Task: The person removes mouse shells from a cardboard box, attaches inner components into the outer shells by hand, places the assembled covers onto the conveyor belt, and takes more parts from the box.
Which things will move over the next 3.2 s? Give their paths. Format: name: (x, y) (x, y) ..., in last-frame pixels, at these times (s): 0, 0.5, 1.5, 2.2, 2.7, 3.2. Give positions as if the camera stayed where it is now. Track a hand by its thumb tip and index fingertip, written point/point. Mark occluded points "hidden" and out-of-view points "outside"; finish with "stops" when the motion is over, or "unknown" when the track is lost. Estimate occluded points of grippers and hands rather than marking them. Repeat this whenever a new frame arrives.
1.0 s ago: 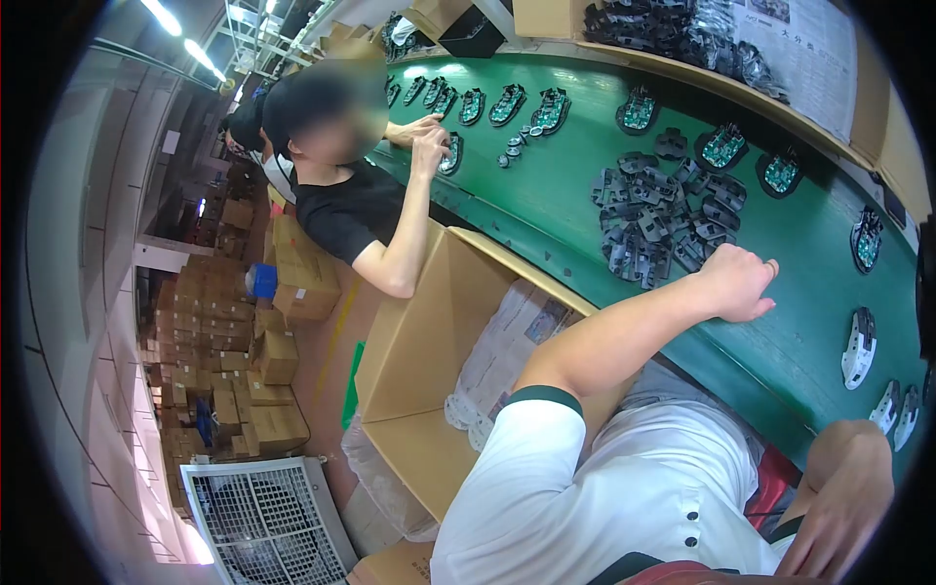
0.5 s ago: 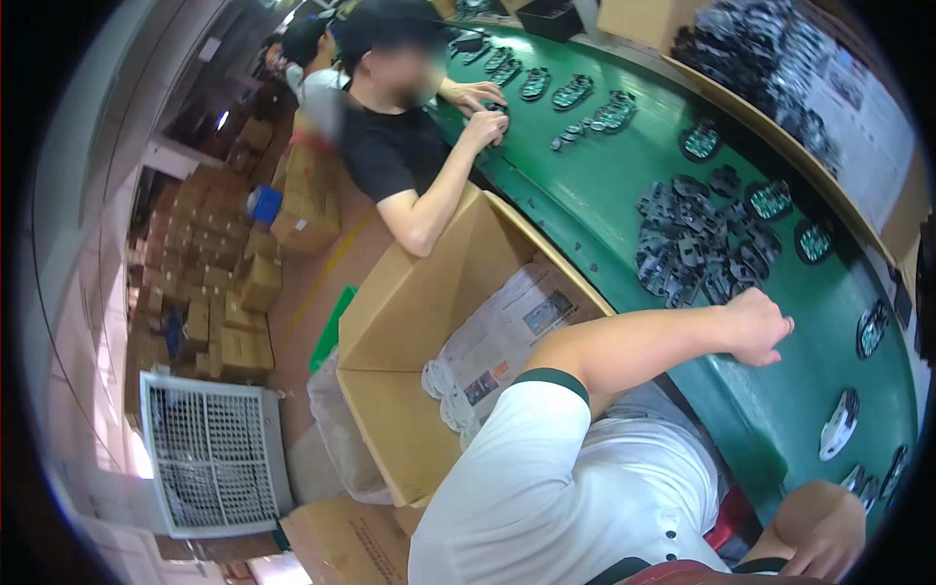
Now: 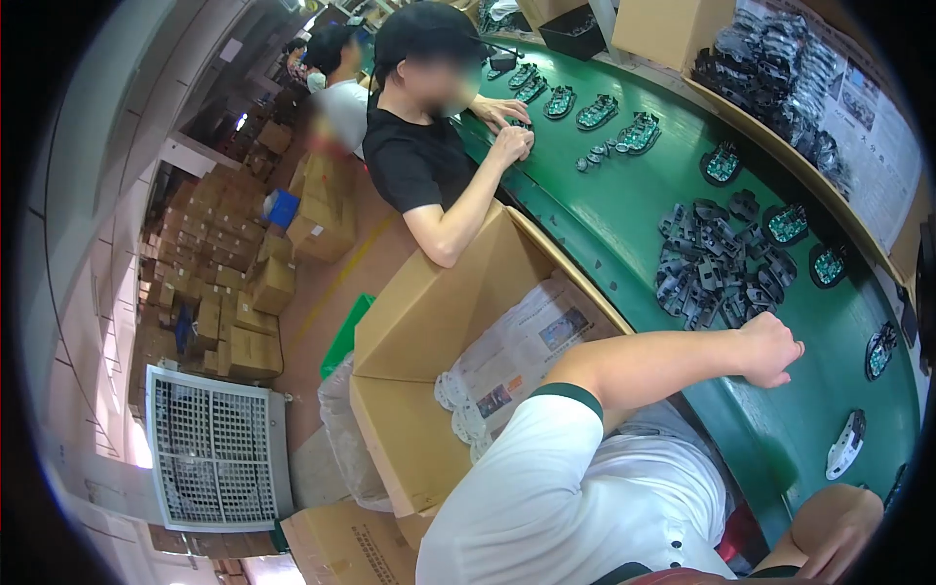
left hand: (779, 381)/(786, 349) (782, 389)/(782, 372) (803, 353)/(812, 355) (786, 332)/(797, 329) (758, 312)/(764, 308) (483, 362)/(480, 364)

